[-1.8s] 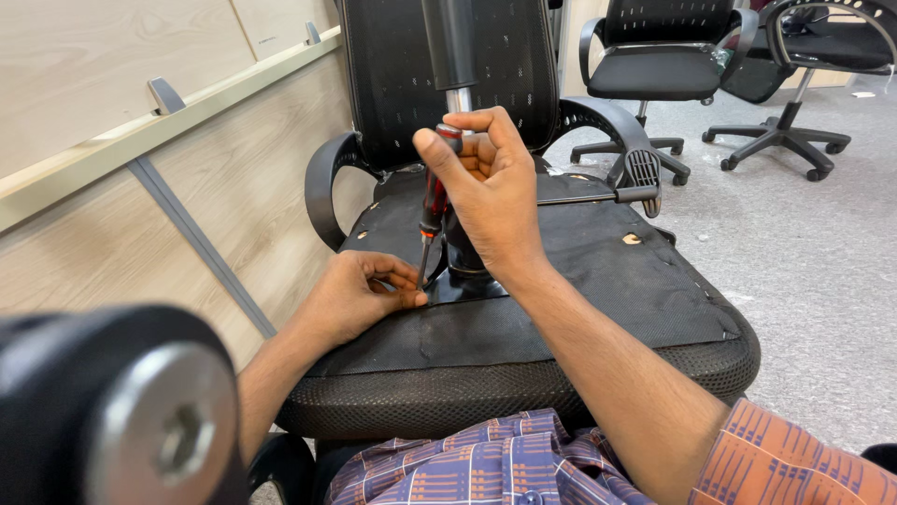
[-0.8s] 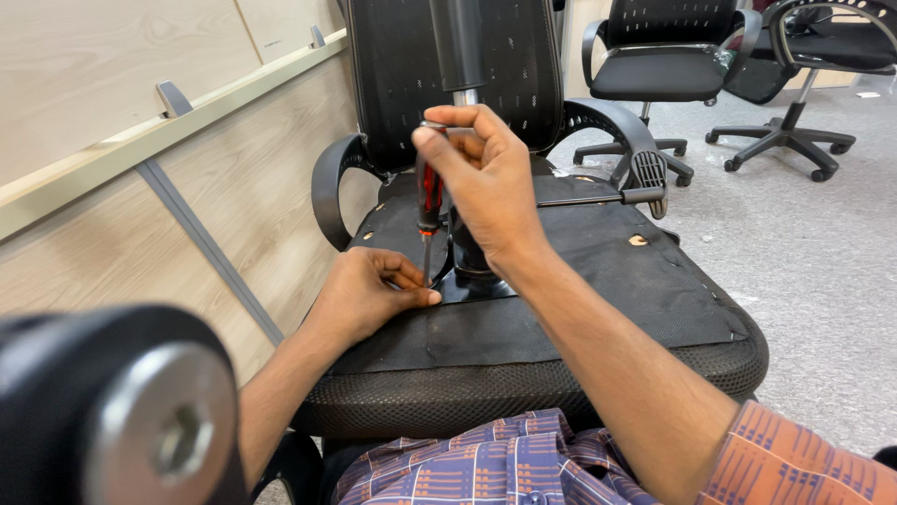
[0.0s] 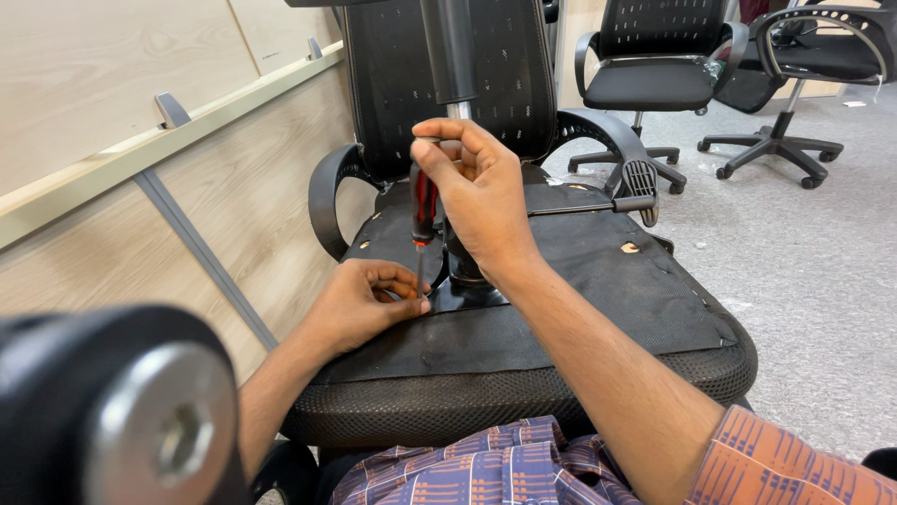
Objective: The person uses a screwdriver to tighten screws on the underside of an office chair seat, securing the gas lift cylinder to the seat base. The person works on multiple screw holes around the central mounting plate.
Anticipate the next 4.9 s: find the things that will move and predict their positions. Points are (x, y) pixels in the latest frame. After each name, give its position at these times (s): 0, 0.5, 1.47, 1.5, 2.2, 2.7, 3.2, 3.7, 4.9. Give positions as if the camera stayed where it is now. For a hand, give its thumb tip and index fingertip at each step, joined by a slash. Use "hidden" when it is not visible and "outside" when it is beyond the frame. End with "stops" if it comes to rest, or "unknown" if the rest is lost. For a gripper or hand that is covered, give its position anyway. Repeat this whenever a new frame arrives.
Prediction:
red and black screwdriver: (423, 215) (432, 217) (438, 216) (439, 217) (436, 217) (424, 214) (414, 217) (414, 213) (391, 218)
right hand: (418, 147)/(412, 132) (431, 153)/(428, 135) (428, 145)/(434, 137) (430, 144)/(435, 134) (442, 141)/(425, 133) (418, 149)/(410, 128) (406, 153)/(402, 121) (401, 153)/(400, 135) (382, 177)/(370, 151)

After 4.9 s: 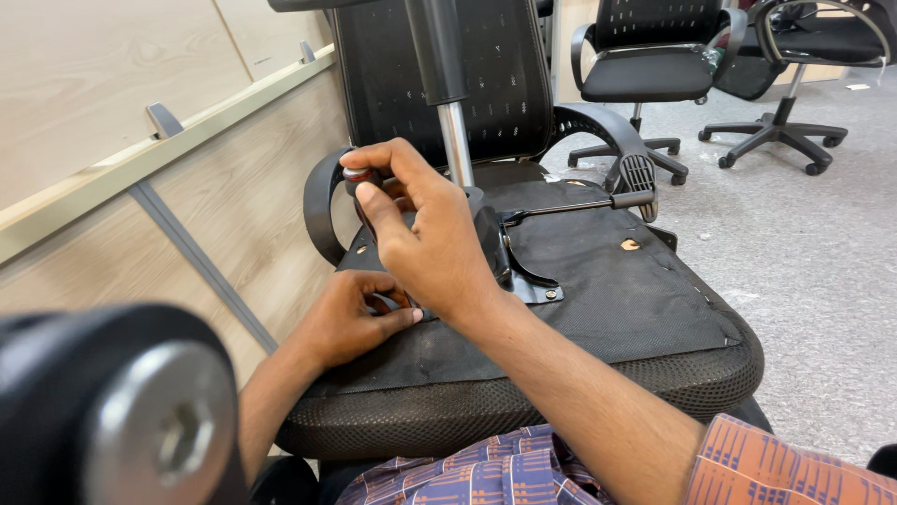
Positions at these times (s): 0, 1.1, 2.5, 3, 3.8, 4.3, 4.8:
red and black screwdriver: (373, 229) (398, 226) (392, 228) (401, 226) stops
right hand: (360, 187)/(346, 162) (382, 161)/(380, 141) (378, 167)/(361, 146) (390, 153)/(381, 140) (386, 160)/(389, 143) stops

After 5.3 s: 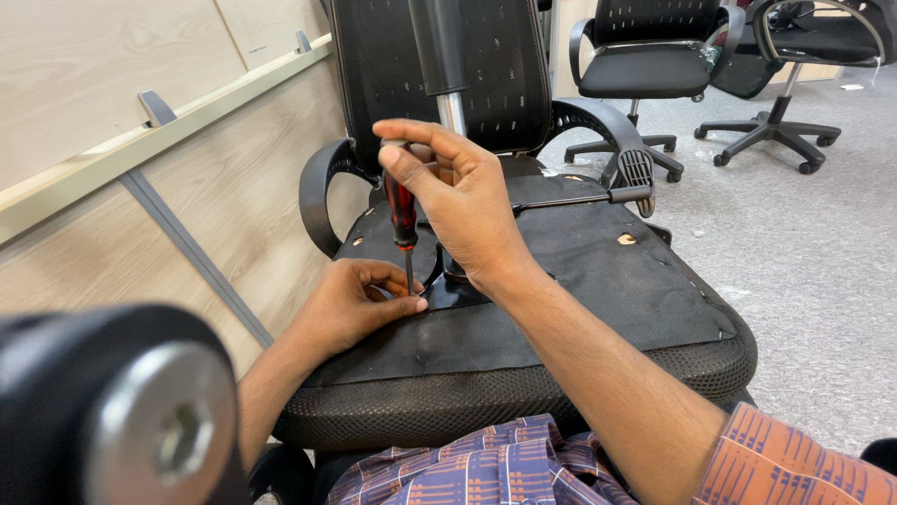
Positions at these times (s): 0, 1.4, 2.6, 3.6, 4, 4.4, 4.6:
red and black screwdriver: (404, 220) (402, 221) (407, 216) (416, 215) stops
right hand: (386, 160)/(380, 135) (385, 158)/(389, 136) (399, 146)/(386, 123) (410, 144)/(402, 131) (405, 148)/(412, 141) (419, 146)/(419, 140) (411, 145)/(414, 137)

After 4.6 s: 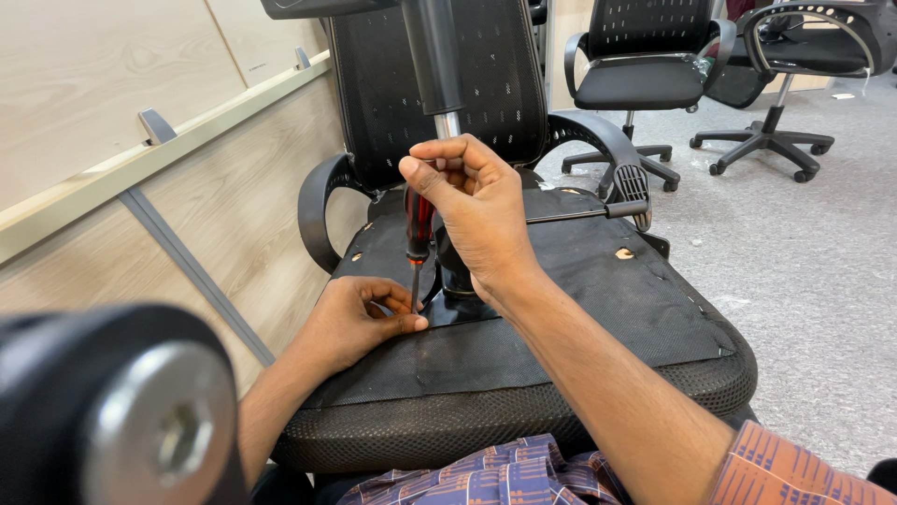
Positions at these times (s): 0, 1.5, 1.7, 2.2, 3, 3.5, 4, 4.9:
red and black screwdriver: (418, 234) (405, 238) (411, 237) (411, 235) (415, 234) (409, 234) (403, 228) (399, 239)
right hand: (407, 165)/(409, 158) (382, 189)/(390, 161) (388, 175)/(398, 152) (387, 171)/(399, 165) (413, 161)/(403, 149) (407, 165)/(412, 136) (383, 173)/(389, 140) (363, 180)/(382, 164)

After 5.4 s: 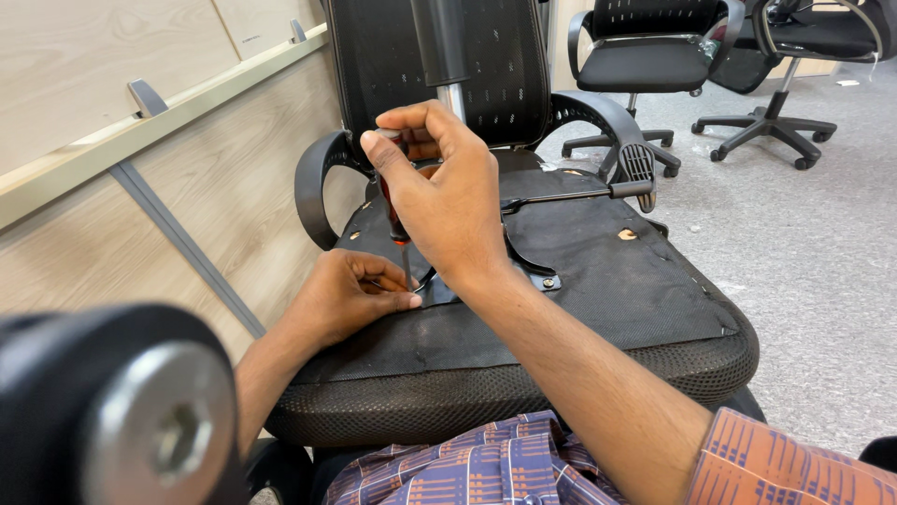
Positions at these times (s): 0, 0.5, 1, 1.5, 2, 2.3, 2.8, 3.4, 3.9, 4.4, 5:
red and black screwdriver: (395, 216) (403, 216) (405, 214) (411, 206) (407, 213) (400, 214) (396, 211) (400, 210) (393, 216) (388, 216) (378, 215)
left hand: (416, 303)/(409, 292) (417, 304)/(406, 293) (420, 307)/(414, 295) (420, 304)/(411, 293) (424, 306)/(418, 294) (425, 305)/(417, 295) (421, 303)/(412, 292) (410, 272)/(413, 289) (413, 278)/(408, 299) (416, 281)/(410, 297) (405, 273)/(400, 227)
right hand: (376, 142)/(383, 131) (369, 146)/(387, 135) (393, 135)/(377, 125) (391, 130)/(386, 121) (373, 139)/(385, 134) (385, 127)/(371, 121) (393, 132)/(371, 120) (396, 129)/(374, 124) (383, 135)/(361, 133) (373, 135)/(353, 125) (359, 144)/(340, 124)

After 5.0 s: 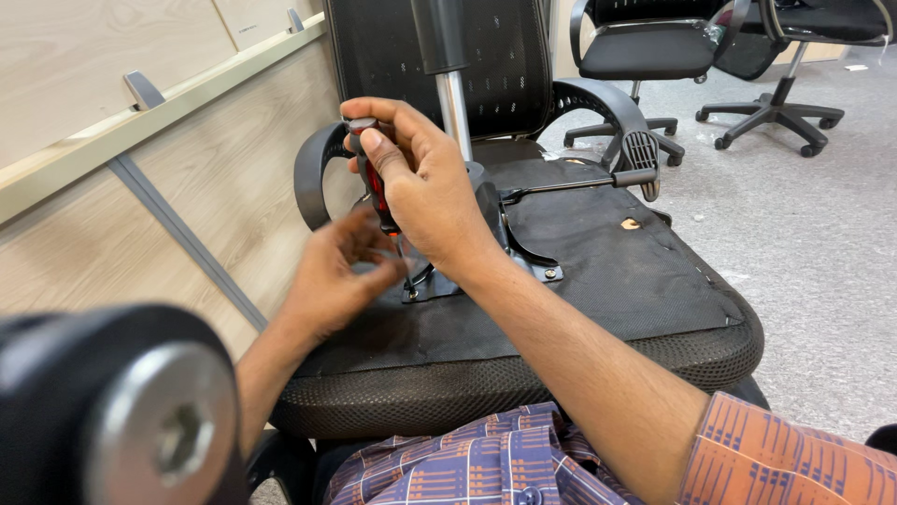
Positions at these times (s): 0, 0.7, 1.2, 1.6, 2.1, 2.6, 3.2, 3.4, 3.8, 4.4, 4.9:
red and black screwdriver: (384, 205) (390, 199) (372, 203) (383, 200) (367, 207) (371, 217) (385, 215) (394, 212) (399, 215) stops
left hand: (410, 264)/(405, 217) (363, 119)/(386, 106) (370, 125)/(331, 132) (370, 127)/(389, 106) (363, 112)/(370, 120) (377, 120)/(358, 161) (397, 128)/(391, 119) (386, 120)/(385, 74) (397, 126)/(394, 115) (393, 139)/(366, 128) (428, 153)/(383, 127)
right hand: (365, 132)/(345, 111) (375, 221)/(365, 213) (389, 265)/(379, 260) (398, 263)/(382, 249) (391, 271)/(376, 260) (393, 279)/(387, 278) (400, 296)/(403, 276) (410, 297)/(413, 280) (402, 311)/(417, 287) (405, 307)/(414, 286) (402, 285)/(412, 277)

